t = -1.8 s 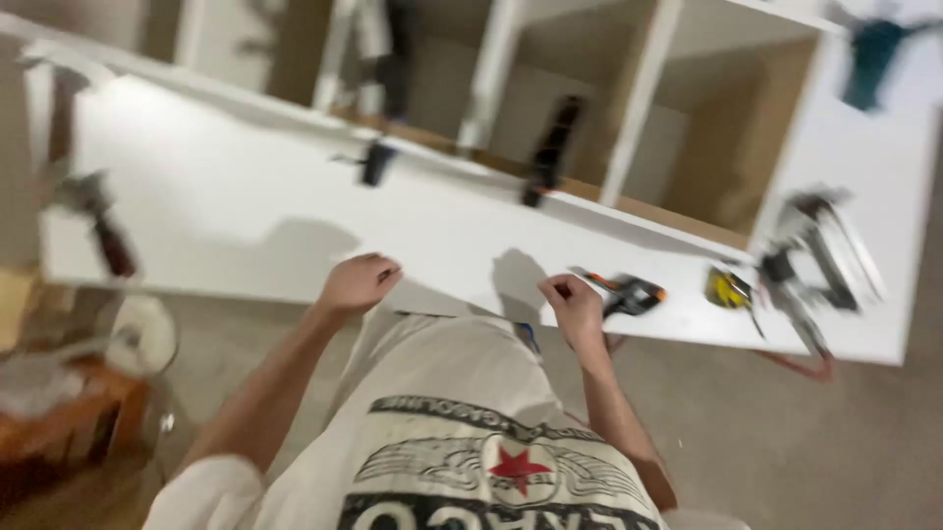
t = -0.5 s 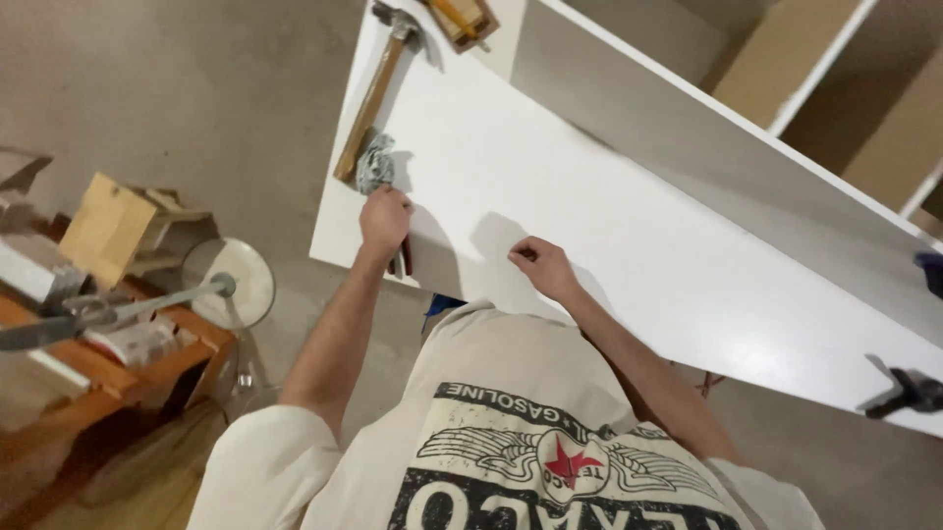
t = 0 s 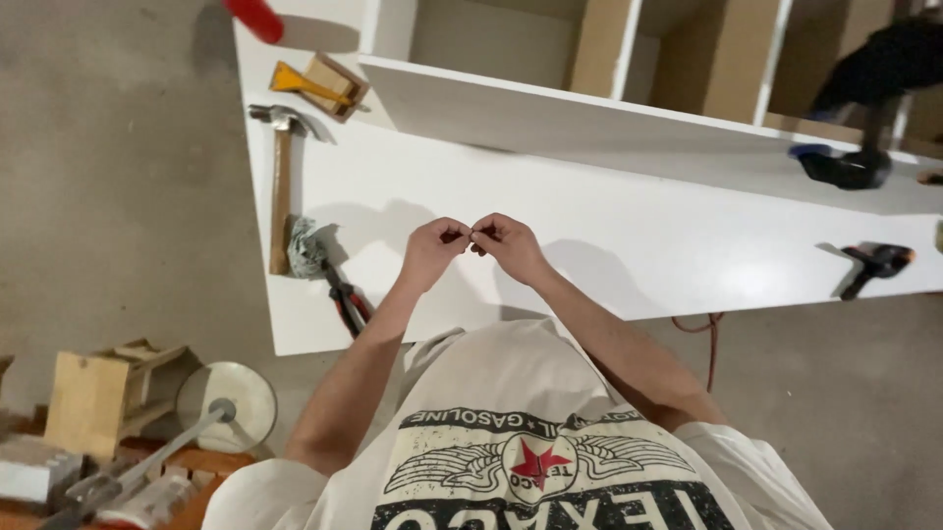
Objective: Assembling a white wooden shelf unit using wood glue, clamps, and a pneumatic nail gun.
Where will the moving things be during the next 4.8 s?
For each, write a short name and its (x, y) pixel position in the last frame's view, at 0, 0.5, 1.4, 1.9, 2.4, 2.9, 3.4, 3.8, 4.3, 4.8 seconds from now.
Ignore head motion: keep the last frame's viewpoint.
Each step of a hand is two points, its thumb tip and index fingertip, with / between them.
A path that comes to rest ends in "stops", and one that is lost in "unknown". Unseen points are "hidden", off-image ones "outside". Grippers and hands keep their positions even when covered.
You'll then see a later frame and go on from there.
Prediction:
left hand: (467, 238)/(467, 234) (531, 221)/(528, 210) (386, 156)/(383, 159) (394, 141)/(393, 142) (393, 143)/(391, 142) (390, 142)/(387, 142) (397, 150)/(395, 146) (482, 231)/(478, 236) (806, 298)/(799, 294) outside
right hand: (474, 236)/(473, 231) (543, 226)/(542, 218) (409, 85)/(417, 73) (409, 79)/(408, 67) (406, 75)/(406, 66) (401, 75)/(400, 66) (444, 214)/(441, 213) (613, 319)/(624, 345) (807, 278)/(811, 273) outside

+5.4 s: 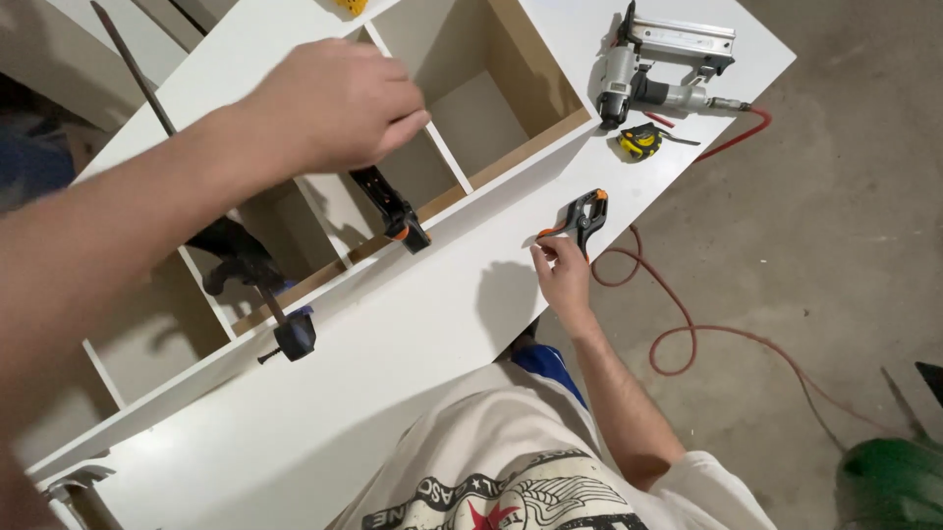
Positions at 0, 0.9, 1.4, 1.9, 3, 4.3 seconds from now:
silver pneumatic nail gun: (657, 74) (657, 74) (657, 74) (657, 74) (653, 68) (530, 320)
left hand: (422, 118)/(389, 123) (472, 123)/(451, 133) (476, 129)/(453, 137) (464, 169)/(448, 154) (459, 177)/(454, 181) (448, 170)/(444, 158)
right hand: (535, 248)/(536, 247) (467, 199)/(465, 186) (463, 197)/(465, 183) (452, 212)/(456, 200) (655, 97)/(662, 60) (538, 345)/(509, 321)

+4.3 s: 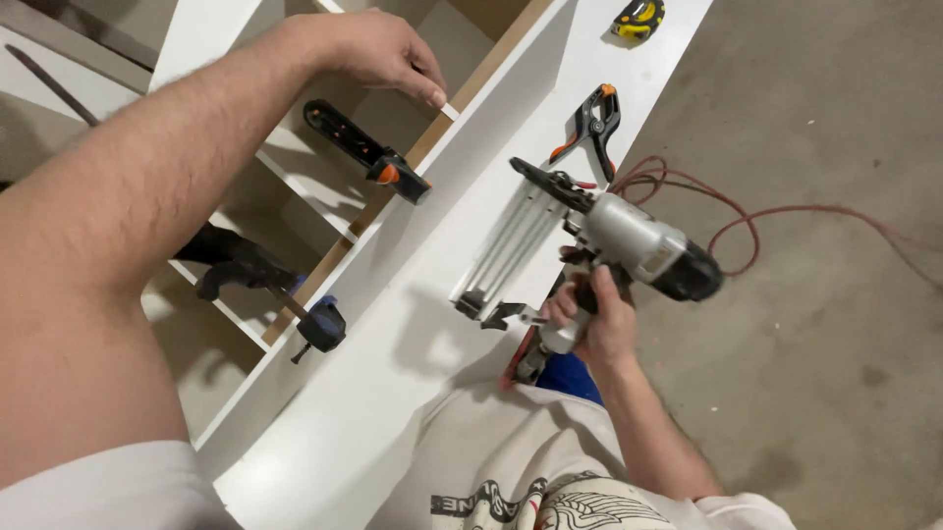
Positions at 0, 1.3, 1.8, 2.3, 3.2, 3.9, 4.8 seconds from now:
silver pneumatic nail gun: (582, 250) (527, 233) (524, 230) (521, 230) (518, 230) (634, 311) (475, 327)
left hand: (444, 103)/(437, 96) (444, 103)/(447, 81) (448, 101)/(452, 82) (445, 103)/(451, 81) (443, 103)/(456, 79) (407, 54)/outside (430, 459)/(428, 435)
right hand: (602, 269)/(561, 255) (536, 235)/(496, 233) (531, 235)/(494, 233) (529, 233)/(491, 231) (527, 237)/(493, 252) (614, 333)/(618, 340) (509, 334)/(489, 325)

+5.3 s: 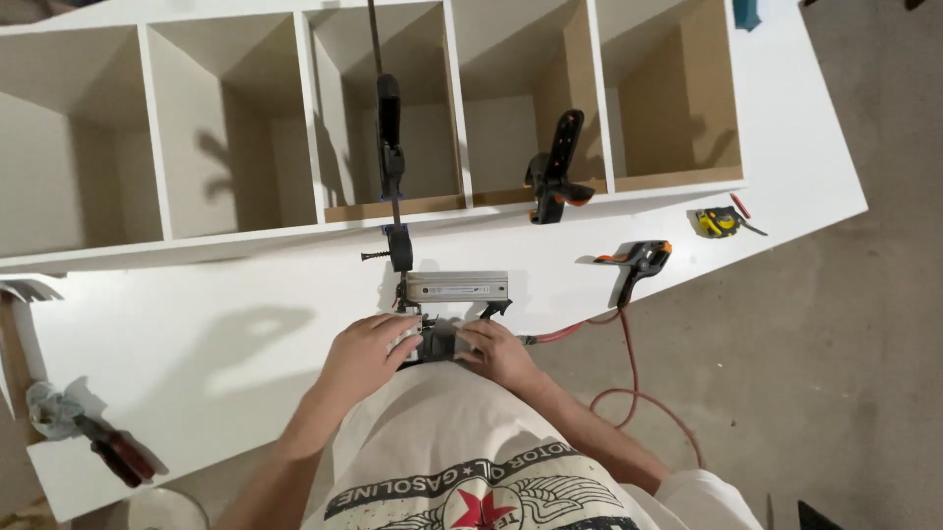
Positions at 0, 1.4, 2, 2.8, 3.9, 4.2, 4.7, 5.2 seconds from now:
black and orange spring clamp: (556, 177) (548, 170) (593, 184) (555, 280) (548, 290) stops
left hand: (418, 337)/(419, 320) (500, 291)/(511, 273) (513, 205)/(515, 198) (515, 202)/(521, 187) (382, 237)/(366, 205) (381, 238)/(364, 209) (369, 236)/(353, 194) (358, 234)/(319, 185)
right hand: (459, 356)/(456, 333) (536, 175)/(560, 102) (604, 222)/(630, 107) (527, 313)/(521, 271) (505, 220)/(495, 193) (499, 221)/(491, 197) (498, 223)/(503, 203) (468, 231)/(451, 192)

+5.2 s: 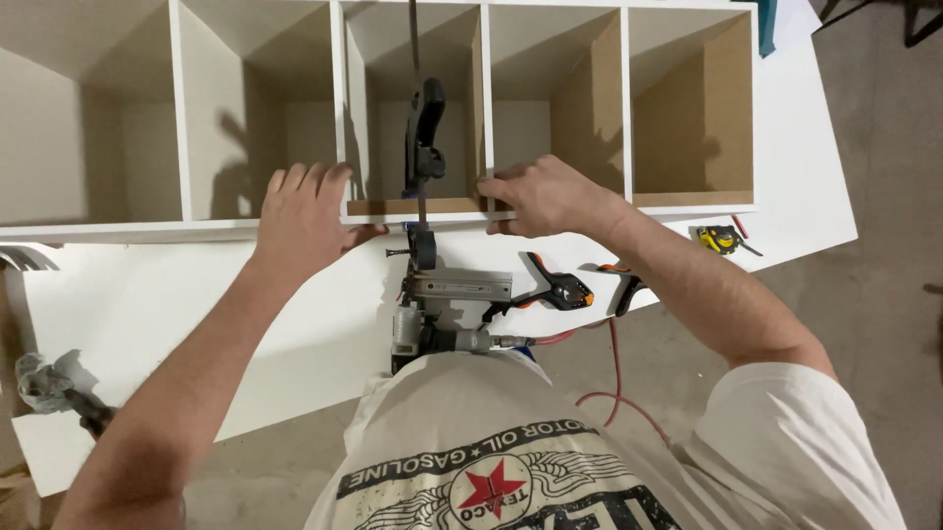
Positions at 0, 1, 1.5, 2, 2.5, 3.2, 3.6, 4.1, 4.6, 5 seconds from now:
silver pneumatic nail gun: (445, 314) (445, 314) (437, 315) (418, 366) (444, 361) (440, 320) stops
left hand: (380, 226)/(347, 174) (370, 290)/(341, 266) (249, 357)/(235, 332) (204, 220)/(222, 183) (468, 83)/(490, 81) (446, 130)/(449, 113) (449, 121)/(455, 117) (444, 115)/(449, 111) (452, 119)/(452, 113) (453, 119)/(451, 115)
right hand: (491, 231)/(477, 192) (488, 248)/(487, 214) (436, 362)/(436, 334) (416, 393)/(426, 387) (441, 368)/(409, 381) (438, 329)/(414, 310) (438, 329)/(418, 304) stops

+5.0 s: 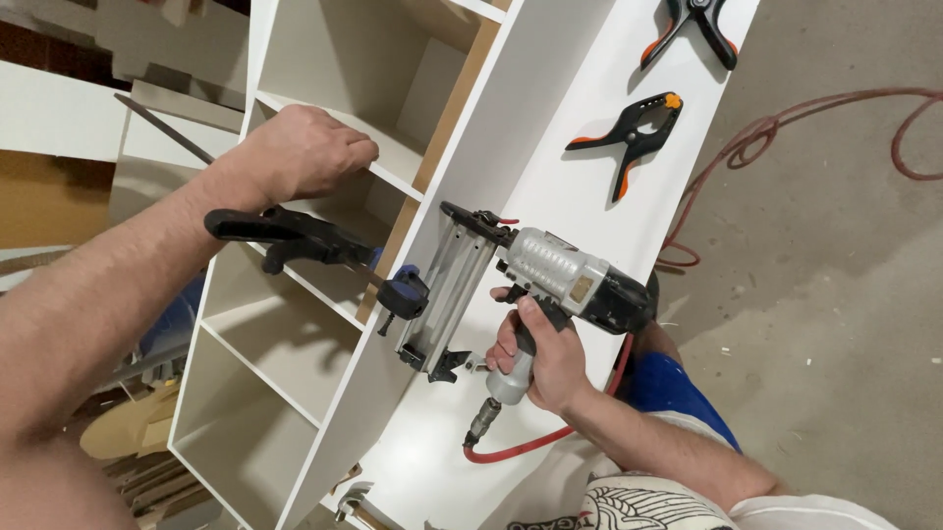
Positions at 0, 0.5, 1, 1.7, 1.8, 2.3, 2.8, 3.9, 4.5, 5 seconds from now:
silver pneumatic nail gun: (520, 291) (526, 298) (520, 298) (517, 298) (517, 298) (519, 297) (519, 297) (514, 295) (512, 297) (556, 304)
right hand: (523, 302)/(493, 296) (531, 312)/(499, 301) (527, 308)/(492, 309) (522, 307)/(488, 300) (523, 307)/(487, 309) (524, 310)/(490, 306) (525, 309)/(491, 299) (518, 306)/(485, 299) (518, 306)/(484, 297) (567, 302)/(539, 309)

